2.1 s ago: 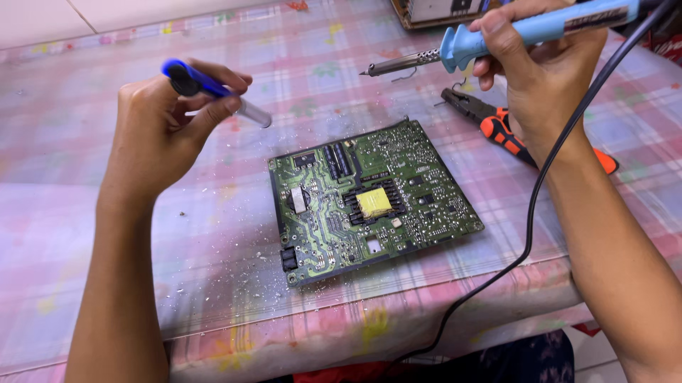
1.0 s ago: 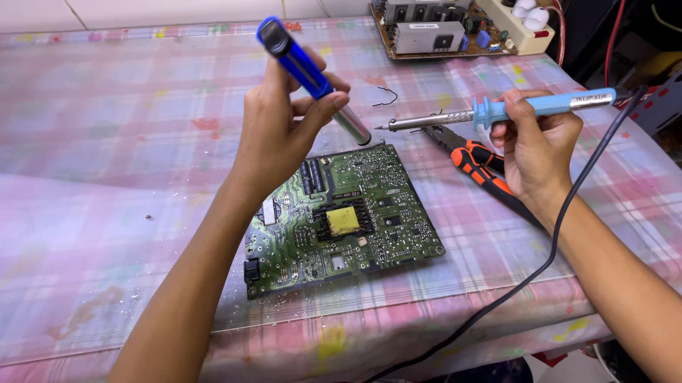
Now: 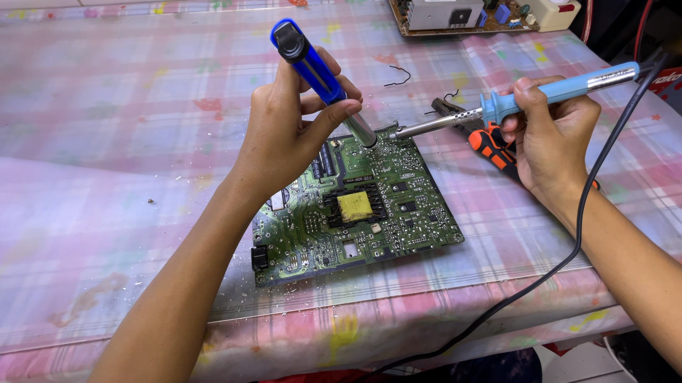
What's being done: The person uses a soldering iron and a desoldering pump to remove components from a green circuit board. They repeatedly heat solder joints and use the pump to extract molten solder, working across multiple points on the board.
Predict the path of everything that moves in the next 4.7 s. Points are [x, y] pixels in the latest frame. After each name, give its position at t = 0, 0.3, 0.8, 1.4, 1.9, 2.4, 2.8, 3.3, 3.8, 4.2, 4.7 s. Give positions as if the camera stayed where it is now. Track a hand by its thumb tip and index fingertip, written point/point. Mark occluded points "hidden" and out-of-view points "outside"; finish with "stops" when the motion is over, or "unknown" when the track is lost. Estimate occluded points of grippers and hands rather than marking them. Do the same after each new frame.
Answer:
blue and silver desoldering pump: [326, 86] [326, 86] [328, 87] [322, 83] [237, 46] [235, 71] [262, 74] [331, 82] [333, 86] stops
left hand: [356, 105]/[333, 76] [357, 104]/[335, 76] [357, 104]/[337, 76] [355, 99]/[330, 72] [208, 26]/[244, 100] [218, 75]/[185, 77] [291, 66]/[257, 35] [361, 92]/[329, 64] [362, 99]/[330, 74] [364, 102]/[328, 76] [366, 101]/[332, 80]

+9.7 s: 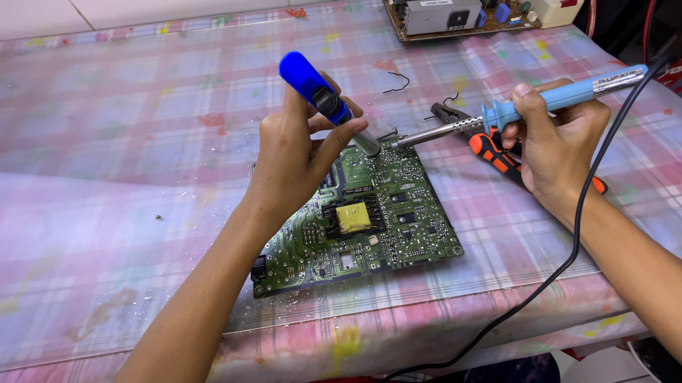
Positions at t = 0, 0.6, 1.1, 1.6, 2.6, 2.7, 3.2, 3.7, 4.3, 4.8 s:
blue and silver desoldering pump: [330, 104] [331, 105] [334, 107] [335, 107] [255, 66] [241, 64] [268, 70] [232, 101] [291, 103] [295, 101]
left hand: [360, 122]/[333, 102] [360, 122]/[332, 95] [362, 125]/[335, 93] [363, 126]/[336, 96] [283, 64]/[263, 48] [264, 69]/[255, 57] [261, 70]/[270, 134] [222, 109]/[190, 103] [313, 100]/[307, 82] [321, 101]/[315, 86]
right hand: [519, 83]/[523, 112] [521, 84]/[523, 111] [521, 84]/[523, 110] [522, 86]/[526, 112] [517, 87]/[520, 109] [516, 87]/[519, 108] [508, 86]/[509, 104] [509, 87]/[510, 103] [509, 89]/[510, 103] [519, 86]/[521, 106]

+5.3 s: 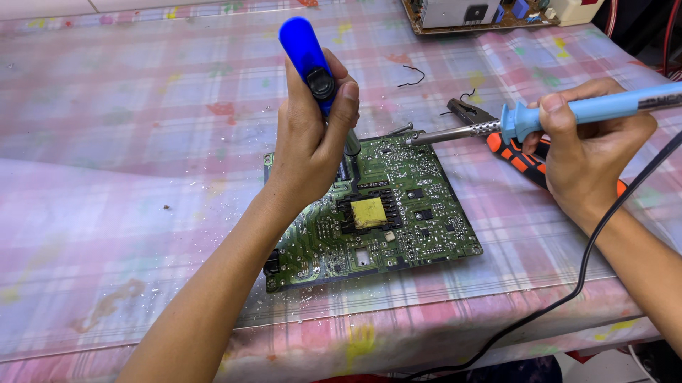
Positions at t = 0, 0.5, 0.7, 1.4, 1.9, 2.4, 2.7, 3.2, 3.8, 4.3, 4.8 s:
blue and silver desoldering pump: [322, 87] [323, 87] [322, 89] [322, 89] [326, 90] [360, 85] [361, 90] [360, 90] [371, 93] [293, 60] [292, 71]
light blue soldering iron: [533, 119] [526, 134] [521, 141] [521, 140] [524, 134] [531, 124] [533, 124] [536, 123] [535, 118] [534, 107] [532, 105]
left hand: [348, 87]/[341, 73] [349, 88]/[340, 77] [349, 88]/[342, 73] [347, 87]/[341, 74] [355, 93]/[342, 71] [390, 106]/[367, 64] [387, 108]/[365, 74] [387, 108]/[362, 76] [393, 110]/[381, 87] [315, 67]/[308, 48] [303, 66]/[286, 120]
right hand: [546, 91]/[551, 113] [540, 110]/[548, 124] [532, 118]/[541, 133] [532, 117]/[545, 134] [540, 108]/[547, 129] [546, 98]/[551, 120] [548, 96]/[553, 119] [548, 93]/[554, 117] [549, 90]/[550, 115] [544, 83]/[546, 105] [540, 82]/[541, 102]

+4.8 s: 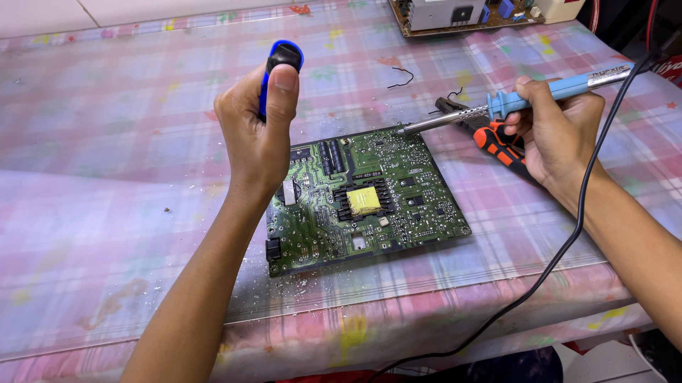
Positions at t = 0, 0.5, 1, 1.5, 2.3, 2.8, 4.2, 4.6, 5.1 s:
blue and silver desoldering pump: [275, 77] [248, 97] [298, 93] [311, 95] [311, 79] [314, 81] stops
light blue soldering iron: [514, 101] [513, 102] [513, 104] [510, 104] [510, 118] [503, 133] [512, 110] stops
left hand: [284, 72]/[272, 122] [240, 103]/[209, 96] [319, 107]/[310, 77] [334, 101]/[327, 85] [339, 88]/[316, 63] [341, 91]/[320, 69] stops
right hand: [520, 79]/[522, 98] [519, 79]/[521, 96] [520, 81]/[527, 102] [516, 82]/[523, 101] [523, 95]/[527, 111] [510, 114]/[515, 123] [521, 82]/[529, 112] [522, 82]/[528, 107] [522, 81]/[529, 105]

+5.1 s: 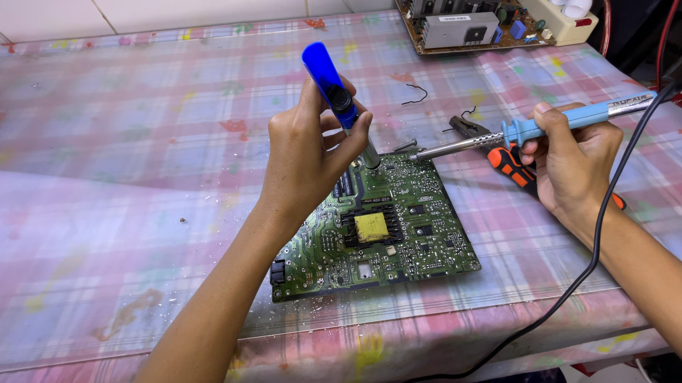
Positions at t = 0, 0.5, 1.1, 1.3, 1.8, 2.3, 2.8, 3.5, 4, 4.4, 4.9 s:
light blue soldering iron: [529, 129] [528, 128] [528, 127] [528, 128] [527, 130] [513, 178] [507, 188] [511, 177] [498, 203] [510, 190] [511, 189]
right hand: [539, 106]/[546, 130] [537, 105]/[541, 128] [537, 106]/[543, 127] [537, 106]/[543, 129] [537, 106]/[544, 130] [518, 159]/[534, 173] [506, 173]/[521, 180] [519, 155]/[529, 170] [496, 200]/[509, 197] [554, 208]/[530, 187] [522, 182]/[534, 185]

